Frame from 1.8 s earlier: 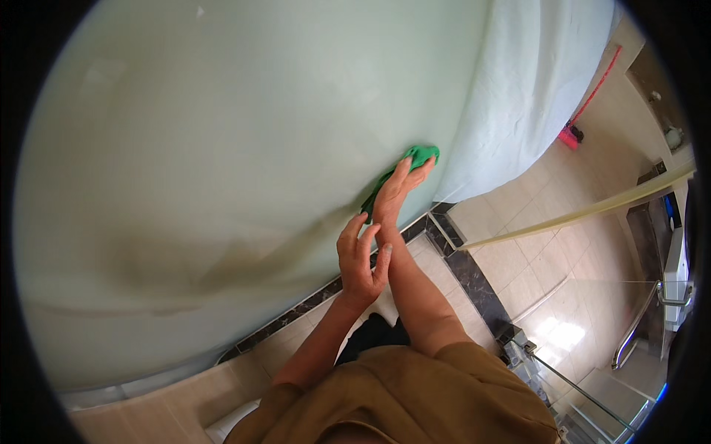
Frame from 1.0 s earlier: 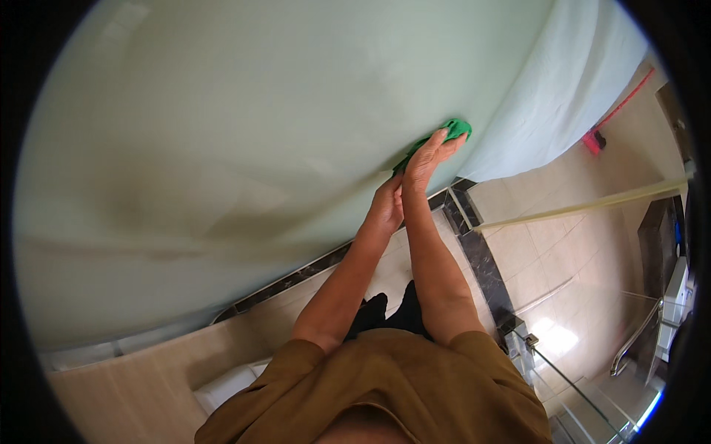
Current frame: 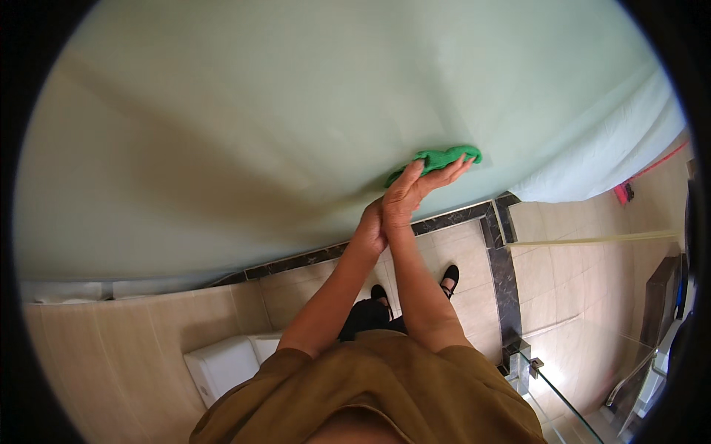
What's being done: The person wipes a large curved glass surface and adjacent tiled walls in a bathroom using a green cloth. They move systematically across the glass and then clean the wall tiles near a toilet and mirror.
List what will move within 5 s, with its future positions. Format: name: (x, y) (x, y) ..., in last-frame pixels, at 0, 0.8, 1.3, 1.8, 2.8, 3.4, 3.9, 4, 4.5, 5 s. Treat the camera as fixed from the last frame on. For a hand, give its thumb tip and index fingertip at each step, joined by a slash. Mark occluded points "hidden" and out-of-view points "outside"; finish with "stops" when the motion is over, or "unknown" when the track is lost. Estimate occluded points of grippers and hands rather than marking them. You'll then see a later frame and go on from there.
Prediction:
green cleaning cloth: (433, 161) (375, 168) (337, 188) (383, 197) (483, 172) (484, 166) (493, 175) (507, 162) (519, 169) (494, 183)
left hand: (392, 193)/(406, 190) (333, 212)/(349, 204) (304, 222)/(320, 213) (339, 220)/(345, 215) (446, 188)/(447, 190) (439, 191)/(441, 190) (458, 188)/(460, 188) (465, 184)/(468, 184) (484, 184)/(484, 186) (468, 191)/(470, 191)
right hand: (416, 158)/(465, 156) (342, 171)/(404, 162) (304, 195)/(351, 179) (379, 196)/(412, 197) (503, 167)/(506, 177) (495, 163)/(506, 170) (511, 169)/(512, 176) (522, 158)/(529, 166) (534, 165)/(534, 173) (511, 179)/(510, 181)

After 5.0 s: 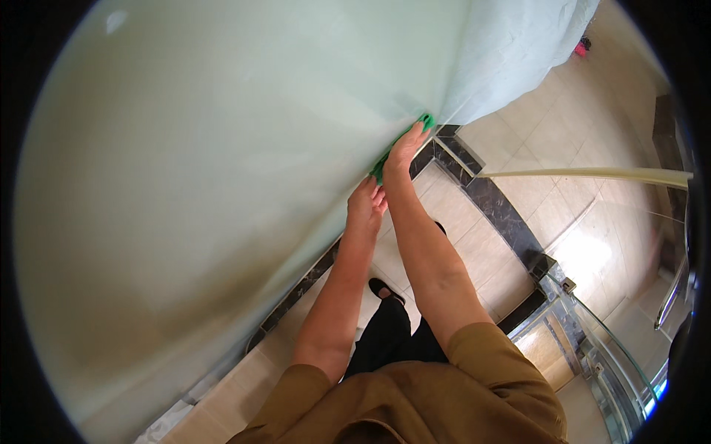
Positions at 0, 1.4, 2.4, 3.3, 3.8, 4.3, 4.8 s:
green cleaning cloth: (402, 140) (276, 287) (146, 361) hidden hidden hidden hidden
left hand: (372, 174)/(377, 169) (266, 308)/(269, 301) (206, 354)/(201, 340) (98, 419)/(88, 419) unknown
right hand: (420, 123)/(425, 120) (291, 259)/(286, 253) (146, 364)/(145, 356) unknown

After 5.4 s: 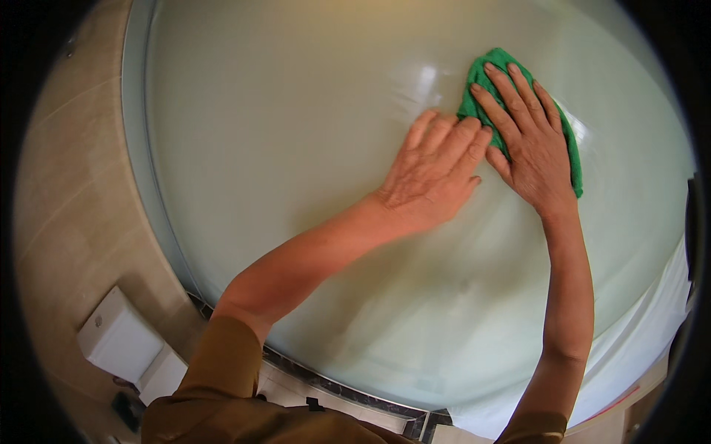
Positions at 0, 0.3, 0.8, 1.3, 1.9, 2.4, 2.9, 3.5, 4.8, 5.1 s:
green cleaning cloth: (515, 113) (462, 75) (366, 52) (344, 123) (323, 30) (272, 121) (372, 121) (523, 229) (273, 203) (355, 260)
left hand: (470, 179)/(487, 134) (405, 150)/(410, 97) (342, 121)/(322, 80) (320, 187)/(302, 149) (299, 106)/(281, 59) (251, 172)/(232, 134) (344, 201)/(324, 127) (473, 307)/(488, 233) (254, 243)/(240, 204) (340, 314)/(322, 255)
right hand: (491, 137)/(476, 87) (424, 105)/(401, 54) (338, 96)/(315, 52) (320, 166)/(291, 115) (297, 64)/(269, 24) (250, 156)/(228, 113) (334, 157)/(324, 99) (483, 220)/(513, 186) (246, 208)/(245, 180) (328, 255)/(335, 233)

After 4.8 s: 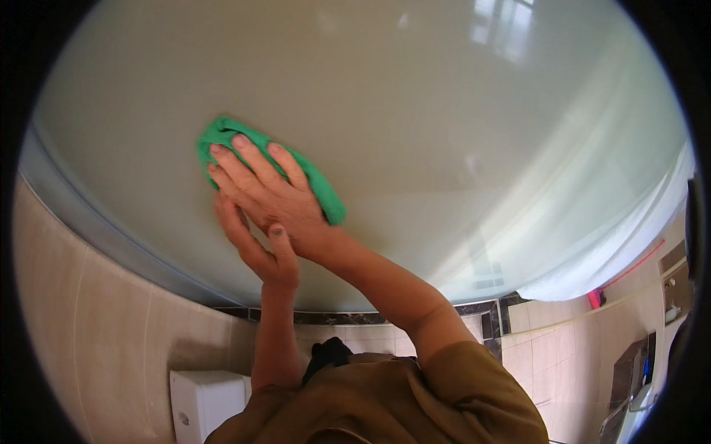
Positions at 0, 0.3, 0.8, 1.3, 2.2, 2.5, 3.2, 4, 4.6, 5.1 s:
green cleaning cloth: (267, 171) (388, 181) (486, 202) (400, 207) (217, 129) (212, 16) (176, 99) (84, 94) (141, 0) outside
left hand: (274, 225)/(230, 196) (401, 242)/(355, 194) (471, 263)/(467, 222) (392, 260)/(376, 229) (244, 212)/(202, 168) (247, 142)/(182, 72) (199, 183)/(158, 141) (115, 140)/(84, 128) (198, 91)/(128, 50) (331, 68)/outside
right hand: (239, 195)/(220, 167) (354, 190)/(353, 164) (456, 212)/(483, 196) (366, 212)/(388, 199) (217, 157)/(183, 139) (229, 56)/(173, 24) (194, 139)/(140, 114) (101, 113)/(68, 111) (163, 36)/(108, 25) outside

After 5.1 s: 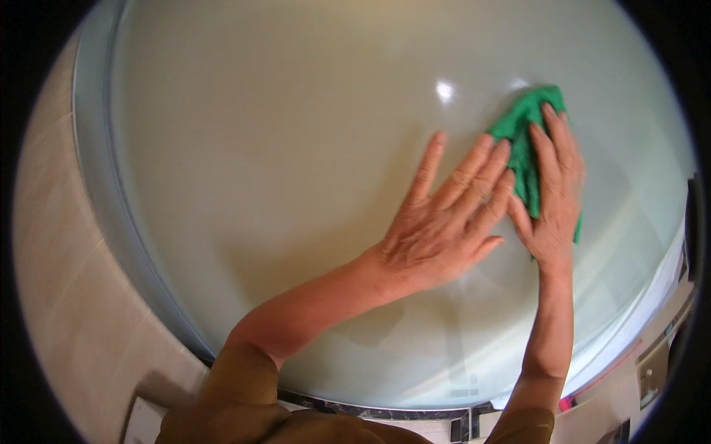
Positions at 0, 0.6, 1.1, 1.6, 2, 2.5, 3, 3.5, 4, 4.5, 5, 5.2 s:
green cleaning cloth: (538, 153) (551, 145) (533, 136) (514, 115) (490, 106) (408, 123) (389, 136) (377, 130) (349, 257) (491, 177) (476, 260) (510, 219)
left hand: (491, 241)/(509, 175) (506, 243)/(515, 186) (495, 225)/(496, 169) (482, 200)/(477, 154) (466, 185)/(452, 146) (387, 202)/(369, 161) (376, 210)/(353, 171) (360, 210)/(338, 170) (370, 296)/(340, 281) (473, 231)/(471, 193) (473, 296)/(462, 272) (502, 263)/(497, 233)
right hand: (504, 179)/(531, 122) (519, 185)/(541, 109) (503, 172)/(510, 105) (486, 154)/(487, 97) (462, 145)/(462, 89) (380, 179)/(363, 120) (373, 188)/(348, 138) (355, 178)/(334, 128) (354, 284)/(320, 272) (479, 205)/(480, 170) (469, 276)/(462, 260) (498, 239)/(497, 216)

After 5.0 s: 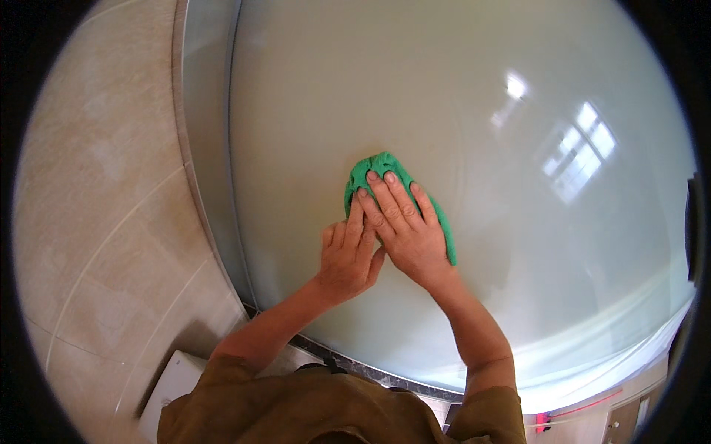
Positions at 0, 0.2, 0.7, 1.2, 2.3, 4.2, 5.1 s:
green cleaning cloth: (397, 202) (435, 155) (452, 189) (456, 211) (429, 293) (323, 251) (417, 329)
left hand: (385, 246)/(372, 208) (419, 213)/(407, 164) (429, 242)/(421, 197) (436, 262)/(431, 217) (414, 323)/(414, 297) (313, 274)/(298, 250) (411, 352)/(400, 326)
right hand: (386, 220)/(367, 189) (419, 180)/(403, 139) (428, 207)/(426, 170) (437, 224)/(434, 194) (417, 298)/(414, 283) (310, 264)/(297, 240) (412, 339)/(400, 325)

